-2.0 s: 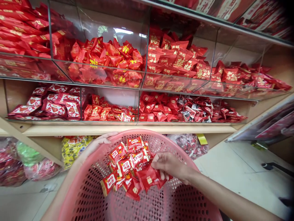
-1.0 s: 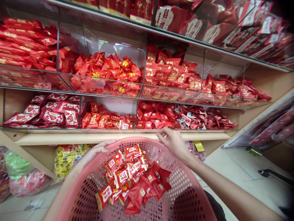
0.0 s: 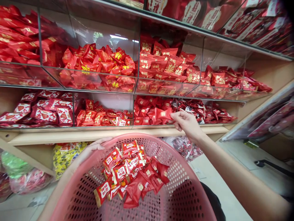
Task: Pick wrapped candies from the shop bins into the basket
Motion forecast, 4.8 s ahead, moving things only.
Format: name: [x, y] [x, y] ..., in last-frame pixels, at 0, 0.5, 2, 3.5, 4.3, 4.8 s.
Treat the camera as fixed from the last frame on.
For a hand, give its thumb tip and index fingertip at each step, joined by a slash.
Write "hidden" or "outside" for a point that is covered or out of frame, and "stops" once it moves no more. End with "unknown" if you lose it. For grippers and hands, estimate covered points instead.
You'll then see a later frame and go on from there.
pink perforated plastic basket: [134, 190] [134, 190] [134, 189] [129, 195] [135, 187] [133, 186]
red wrapped candy with gold emblem: [163, 114] [160, 160] [156, 161] stops
red wrapped candy with gold emblem: hidden hidden [160, 113] outside [117, 212] [117, 212]
red wrapped candy with gold emblem: hidden hidden hidden hidden [163, 114] [169, 115]
right hand: [169, 115]/[171, 120] [164, 151]/[169, 157] [161, 114]/[160, 114] [106, 215]/[109, 219] [162, 116]/[163, 112] [174, 112]/[172, 114]

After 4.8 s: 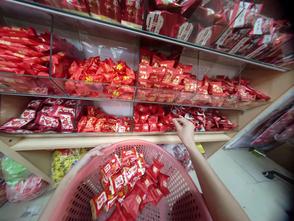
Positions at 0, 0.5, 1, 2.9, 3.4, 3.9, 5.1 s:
pink perforated plastic basket: [131, 196] [133, 200] [131, 203] stops
red wrapped candy with gold emblem: [169, 122] [158, 133] [144, 155] [143, 160] [137, 170] [125, 195] [123, 210]
left hand: [103, 153]/[110, 145] [104, 153]/[111, 145] [125, 161]/[129, 153] [136, 165]/[123, 179] [126, 175]/[127, 171] [103, 169]/[103, 162] [79, 162]/[85, 162]
right hand: [173, 119]/[171, 121] [167, 131]/[166, 133] [154, 149]/[153, 153] [152, 148]/[153, 151] [141, 187]/[134, 160] [127, 209]/[120, 189] outside/[114, 194]

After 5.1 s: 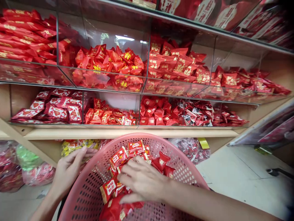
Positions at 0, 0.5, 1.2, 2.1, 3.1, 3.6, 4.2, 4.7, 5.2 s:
pink perforated plastic basket: [139, 190] [141, 189] [140, 191] [138, 198] [140, 194] [141, 196] [142, 198] stops
red wrapped candy with gold emblem: [133, 198] [139, 194] stops
red wrapped candy with gold emblem: hidden hidden [170, 113] [120, 202] [123, 196] stops
red wrapped candy with gold emblem: hidden hidden hidden hidden [158, 113] [157, 113] [154, 134] [143, 169] [137, 157]
left hand: [87, 152]/[93, 153] [87, 150]/[98, 148] stops
right hand: [118, 208]/[122, 183] [161, 113]/[156, 112] [174, 109]/[172, 110] [131, 189]/[129, 187] [159, 116]/[158, 117] [156, 108]/[156, 111] [157, 124]/[159, 128] [139, 157]/[143, 161] [141, 167]/[147, 172]

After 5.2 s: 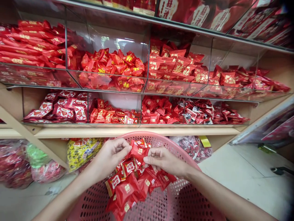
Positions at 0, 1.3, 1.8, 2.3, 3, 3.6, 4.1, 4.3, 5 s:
pink perforated plastic basket: [145, 189] [145, 189] [142, 183] [142, 181] [144, 183] [144, 183] [144, 191] [144, 195] [144, 195]
red wrapped candy with gold emblem: [139, 152] [146, 174] [145, 172] stops
red wrapped candy with gold emblem: hidden hidden hidden hidden [149, 115] [147, 117] [148, 115] [153, 116] [139, 146]
left hand: [132, 147]/[129, 155] [97, 143]/[96, 144] [86, 153]/[94, 152] [83, 154]/[96, 151] [83, 155]/[95, 151] [83, 156]/[94, 152] unknown
right hand: [143, 161]/[149, 166] [149, 174]/[160, 178] [159, 136]/[164, 141] [144, 110]/[141, 104] [153, 112]/[155, 111] [152, 117]/[155, 115] [153, 115]/[155, 112] [158, 115]/[161, 113] [149, 146]/[150, 141]

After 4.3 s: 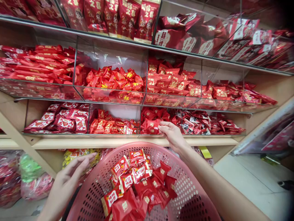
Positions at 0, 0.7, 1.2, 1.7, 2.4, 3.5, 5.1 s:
pink perforated plastic basket: [143, 198] [143, 198] [143, 198] [143, 198] [143, 198] [143, 198] [143, 204]
red wrapped candy with gold emblem: [152, 126] [139, 158] [142, 161] [136, 199] outside outside outside
left hand: [91, 159]/[96, 156] [132, 165]/[129, 178] [133, 164]/[125, 171] [130, 181]/[126, 187] [97, 165]/[99, 168] [88, 163]/[89, 161] [96, 158]/[100, 155]
right hand: [157, 127]/[160, 124] [148, 158]/[150, 153] [155, 159]/[152, 146] [138, 198]/[132, 185] outside [163, 169]/[160, 170] [156, 124]/[156, 127]

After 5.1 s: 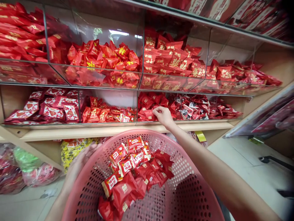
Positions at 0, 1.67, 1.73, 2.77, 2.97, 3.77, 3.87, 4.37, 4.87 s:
pink perforated plastic basket: [142, 187] hidden hidden hidden [141, 186] [144, 192] [146, 193] [144, 194] [145, 196]
red wrapped candy with gold emblem: [147, 115] [157, 163] stops
red wrapped candy with gold emblem: hidden hidden hidden [172, 124] [166, 130] [152, 154] [143, 167] [125, 176] [132, 217]
right hand: [154, 111]/[154, 113] [159, 121]/[159, 110] [158, 122]/[157, 110] [177, 118]/[171, 120] [171, 128]/[166, 120] [152, 152]/[153, 145] [142, 166]/[144, 157] [124, 176]/[121, 166] outside/[130, 210]

